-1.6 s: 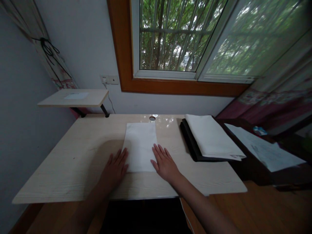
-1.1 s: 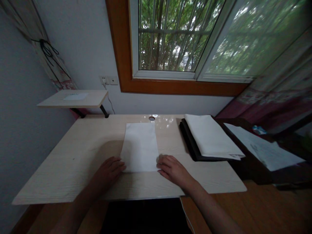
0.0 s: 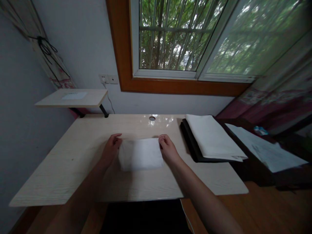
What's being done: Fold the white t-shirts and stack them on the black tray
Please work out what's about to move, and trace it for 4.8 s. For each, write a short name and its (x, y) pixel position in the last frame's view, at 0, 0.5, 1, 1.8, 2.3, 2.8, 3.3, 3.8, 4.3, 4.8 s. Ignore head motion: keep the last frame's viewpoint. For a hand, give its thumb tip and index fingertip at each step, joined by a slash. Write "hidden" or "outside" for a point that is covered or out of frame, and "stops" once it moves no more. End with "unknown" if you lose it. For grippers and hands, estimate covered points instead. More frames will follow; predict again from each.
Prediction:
small white cloth: (141, 154) (142, 155) (142, 153) (142, 153) (141, 152) (141, 149) (140, 149) (140, 149) (139, 147) (138, 145)
left hand: (122, 139)/(121, 135) (125, 149)/(122, 137) (126, 146)/(130, 139) (122, 154)/(126, 146) (126, 168)/(131, 160) (125, 164)/(129, 159) (125, 164)/(129, 159) (122, 162)/(127, 159) (121, 160)/(125, 156) (120, 159)/(124, 155)

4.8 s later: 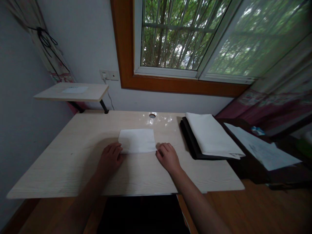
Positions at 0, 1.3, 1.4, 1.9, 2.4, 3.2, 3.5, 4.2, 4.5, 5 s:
small white cloth: (137, 141) (136, 141) (136, 142) (136, 142) (136, 143) (135, 145) (138, 148) stops
left hand: (119, 155)/(123, 150) (119, 155)/(124, 144) (120, 155)/(124, 145) (120, 155)/(125, 147) (120, 155)/(123, 151) (122, 159)/(126, 155) (121, 157)/(123, 152) (124, 137)/(126, 134) (134, 143)/(138, 137) (131, 146)/(133, 138)
right hand: (159, 151)/(158, 152) (155, 154)/(152, 153) (155, 154)/(152, 152) (153, 155)/(151, 152) (155, 154)/(153, 153) (153, 157)/(148, 153) (156, 154)/(153, 151) (155, 137)/(157, 130) (143, 141)/(142, 134) (148, 147)/(148, 137)

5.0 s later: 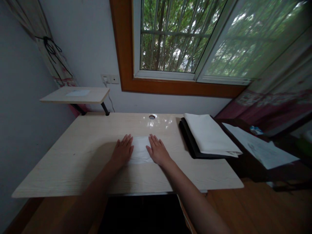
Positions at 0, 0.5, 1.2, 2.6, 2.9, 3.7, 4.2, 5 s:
left hand: (132, 147)/(134, 138) (121, 153)/(126, 147) (126, 156)/(131, 156) (124, 145)/(123, 138) (123, 147)/(126, 142) (133, 150)/(135, 140) (126, 164)/(131, 157) (126, 157)/(131, 155)
right hand: (148, 147)/(148, 138) (157, 152)/(154, 148) (161, 158)/(157, 154) (159, 162)/(156, 161) (159, 164)/(155, 163) (147, 150)/(148, 139) (156, 156)/(153, 150) (142, 165)/(140, 153)

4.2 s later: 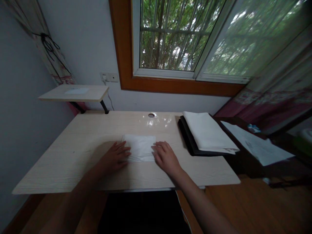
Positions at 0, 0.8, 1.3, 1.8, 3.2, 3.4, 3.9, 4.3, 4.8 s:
small white cloth: (140, 148) (139, 146) (134, 146) (144, 147) (146, 147) (147, 148) (149, 149) (146, 146) (141, 147)
left hand: (125, 161)/(130, 155) (125, 154)/(130, 153) (122, 142)/(122, 132) (123, 142)/(126, 135) (142, 146)/(145, 138) (142, 141)/(144, 133) (132, 137)/(132, 130) (131, 138)/(132, 132) (134, 137)/(127, 127)
right hand: (155, 154)/(152, 147) (142, 162)/(139, 150) (143, 150)/(140, 148) (155, 145)/(156, 136) (150, 142)/(150, 133) (150, 143)/(151, 134) (155, 147)/(159, 137) (153, 145)/(159, 137) (148, 148)/(153, 139)

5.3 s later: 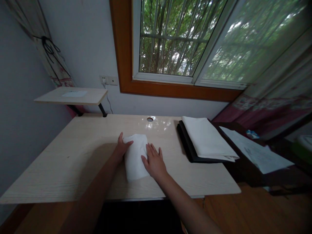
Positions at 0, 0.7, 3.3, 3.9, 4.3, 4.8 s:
small white cloth: (136, 157) (137, 156) hidden (197, 132) (200, 132) (201, 131)
left hand: (133, 140)/(121, 133) (127, 139)/(123, 131) (129, 140)/(130, 135) stops
right hand: (144, 156)/(147, 145) (143, 146)/(140, 145) unknown

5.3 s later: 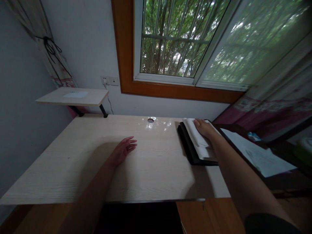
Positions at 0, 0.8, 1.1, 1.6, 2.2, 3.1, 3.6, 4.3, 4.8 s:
left hand: (130, 142)/(133, 138) (132, 144)/(132, 138) (133, 150)/(134, 139) (133, 157)/(134, 141) (135, 159)/(136, 144) (136, 160)/(136, 145) unknown
right hand: (195, 121)/(194, 120) (161, 157)/(157, 144) (151, 157)/(147, 144) (143, 157)/(142, 141) (138, 161)/(138, 145) unknown

